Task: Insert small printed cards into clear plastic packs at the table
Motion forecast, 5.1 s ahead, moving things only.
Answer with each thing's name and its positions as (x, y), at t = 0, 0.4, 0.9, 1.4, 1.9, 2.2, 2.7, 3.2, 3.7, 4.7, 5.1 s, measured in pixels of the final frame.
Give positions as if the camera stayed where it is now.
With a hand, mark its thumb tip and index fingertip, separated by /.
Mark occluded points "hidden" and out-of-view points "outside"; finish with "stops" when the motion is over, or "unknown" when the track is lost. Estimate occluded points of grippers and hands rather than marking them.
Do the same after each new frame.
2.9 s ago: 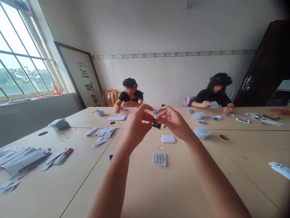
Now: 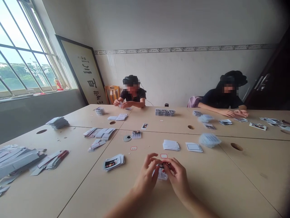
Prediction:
small dark printed card with white back: (163, 165) (164, 165) (164, 166) (164, 164) (170, 160) (171, 159) (172, 158) (188, 112) (173, 109) (172, 111) (164, 120)
clear plastic eyelash pack: (162, 174) (162, 174) (162, 174) (162, 174) (160, 169) (159, 169) (154, 146) (148, 114) (157, 128) (164, 138) (162, 144)
left hand: (156, 167)/(162, 165) (156, 166)/(162, 164) (155, 165)/(161, 162) (154, 164)/(159, 161) (163, 178)/(159, 157) (163, 181)/(159, 160) (158, 157)/(155, 137) (157, 129)/(148, 104) (155, 139)/(159, 108) (152, 127)/(161, 128) (158, 128)/(159, 127)
right hand: (165, 164)/(160, 163) (164, 164)/(160, 164) (164, 164)/(160, 165) (166, 163)/(162, 161) (170, 158)/(170, 158) (171, 157)/(173, 155) (173, 155)/(176, 154) (189, 117)/(191, 117) (167, 123)/(174, 112) (175, 128)/(179, 111) (171, 127)/(167, 123)

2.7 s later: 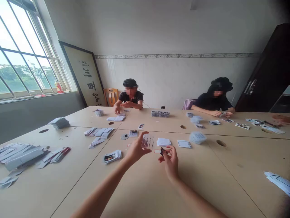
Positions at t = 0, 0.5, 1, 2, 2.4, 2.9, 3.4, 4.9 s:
small dark printed card with white back: (162, 151) (172, 111) (159, 109) (158, 109) (153, 117) (160, 116) (164, 115) (166, 113)
clear plastic eyelash pack: (147, 141) (140, 112) (147, 122) (150, 128) (150, 134) (153, 128) (155, 128) (158, 126)
left hand: (151, 150)/(149, 134) (147, 124)/(141, 105) (146, 132)/(149, 108) (143, 121)/(150, 122) (148, 123)/(149, 122) (159, 131)/(157, 129) (158, 129)/(159, 133) (153, 126)/(159, 124)
right hand: (163, 148)/(166, 148) (171, 114)/(174, 115) (154, 118)/(161, 111) (158, 121)/(164, 110) (158, 122)/(156, 120) (163, 120)/(166, 119) (162, 119)/(173, 117) (166, 120)/(173, 115)

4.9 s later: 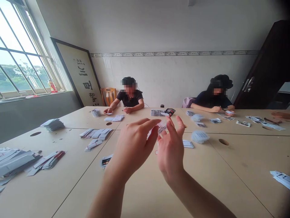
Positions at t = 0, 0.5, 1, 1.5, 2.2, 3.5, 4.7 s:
small dark printed card with white back: (170, 112) (167, 112) (171, 111) (170, 111) (179, 103) (192, 124) (196, 106)
clear plastic eyelash pack: (162, 127) (159, 125) (157, 128) (161, 132) (165, 132) (166, 129) (165, 125)
left hand: (157, 127)/(163, 125) (158, 127)/(161, 118) (159, 129)/(163, 125) (163, 128)/(167, 128) (162, 125)/(159, 111) (164, 126)/(166, 122) (166, 120)/(160, 118)
right hand: (171, 119)/(177, 115) (170, 118)/(176, 115) (168, 118)/(181, 113) (171, 117)/(180, 113) (175, 119)/(190, 108) (191, 119)/(195, 120) (189, 114)/(200, 107)

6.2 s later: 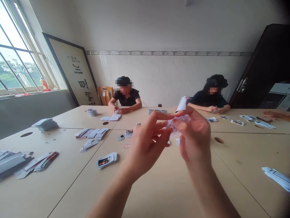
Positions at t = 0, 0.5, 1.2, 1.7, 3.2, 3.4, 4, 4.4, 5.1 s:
small dark printed card with white back: (181, 105) (182, 105) (180, 107) (183, 106) (179, 108) (179, 108) (172, 106) (167, 105) (174, 108)
clear plastic eyelash pack: (178, 124) (178, 124) (177, 123) (177, 123) (175, 124) (175, 123) (168, 120) (167, 120) (171, 123)
left hand: (176, 130)/(172, 125) (177, 129)/(172, 126) (172, 129)/(170, 126) (174, 132)/(172, 129) (168, 134)/(170, 129) (169, 134)/(172, 122) (164, 127)/(167, 110) (162, 124)/(163, 104) (163, 130)/(170, 114)
right hand: (173, 120)/(177, 119) (174, 121)/(178, 119) (173, 120)/(176, 117) (175, 123)/(178, 119) (170, 123)/(175, 120) (172, 124)/(177, 121) (166, 116)/(167, 112) (165, 118)/(166, 107) (167, 118)/(170, 104)

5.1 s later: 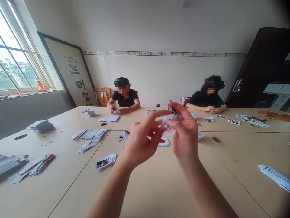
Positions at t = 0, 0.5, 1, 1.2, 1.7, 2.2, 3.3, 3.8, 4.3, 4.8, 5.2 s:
small dark printed card with white back: (174, 108) (176, 106) (172, 105) (189, 101) (193, 108) (191, 113) (185, 112) (188, 109) (181, 106) (179, 106) (178, 109)
clear plastic eyelash pack: (171, 123) (170, 124) (168, 120) (167, 117) (166, 122) (165, 127) (164, 128) (161, 125) (151, 120) stops
left hand: (163, 130)/(170, 115) (164, 131)/(170, 116) (163, 127)/(165, 108) (163, 125)/(163, 104) (164, 131)/(166, 101) (165, 137)/(168, 101) (165, 135)/(164, 100) (159, 129)/(152, 94) (150, 122)/(140, 91) stops
right hand: (167, 119)/(170, 105) (168, 119)/(173, 102) (167, 118)/(170, 104) (170, 116)/(175, 110) (170, 118)/(169, 120) (172, 121)/(170, 123) (170, 123)/(169, 122) (169, 122)/(173, 121) (169, 115)/(174, 117) (175, 113)/(173, 111) (174, 115)/(173, 114)

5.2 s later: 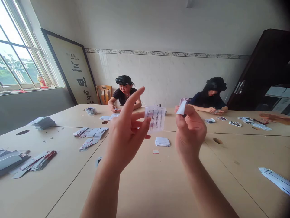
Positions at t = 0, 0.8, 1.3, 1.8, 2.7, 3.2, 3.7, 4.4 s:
small dark printed card with white back: (182, 108) (178, 108) (175, 109) (174, 106) (173, 108) (173, 108) (170, 112) (180, 108)
clear plastic eyelash pack: (155, 119) (156, 119) (158, 118) (157, 112) (158, 109) (158, 106) (152, 104) (158, 110)
left hand: (155, 120)/(145, 90) (155, 120)/(158, 117) (153, 121)/(160, 118) (160, 121)/(164, 116) (161, 118)/(164, 118) (159, 118)/(162, 117) (150, 113)/(153, 114) (156, 110)/(157, 111)
right hand: (178, 115)/(176, 114) (176, 114)/(173, 112) (173, 115)/(170, 113) (170, 114)/(169, 113) (164, 117)/(166, 118) (162, 118)/(164, 117) (158, 125)/(154, 114) (164, 122)/(168, 107)

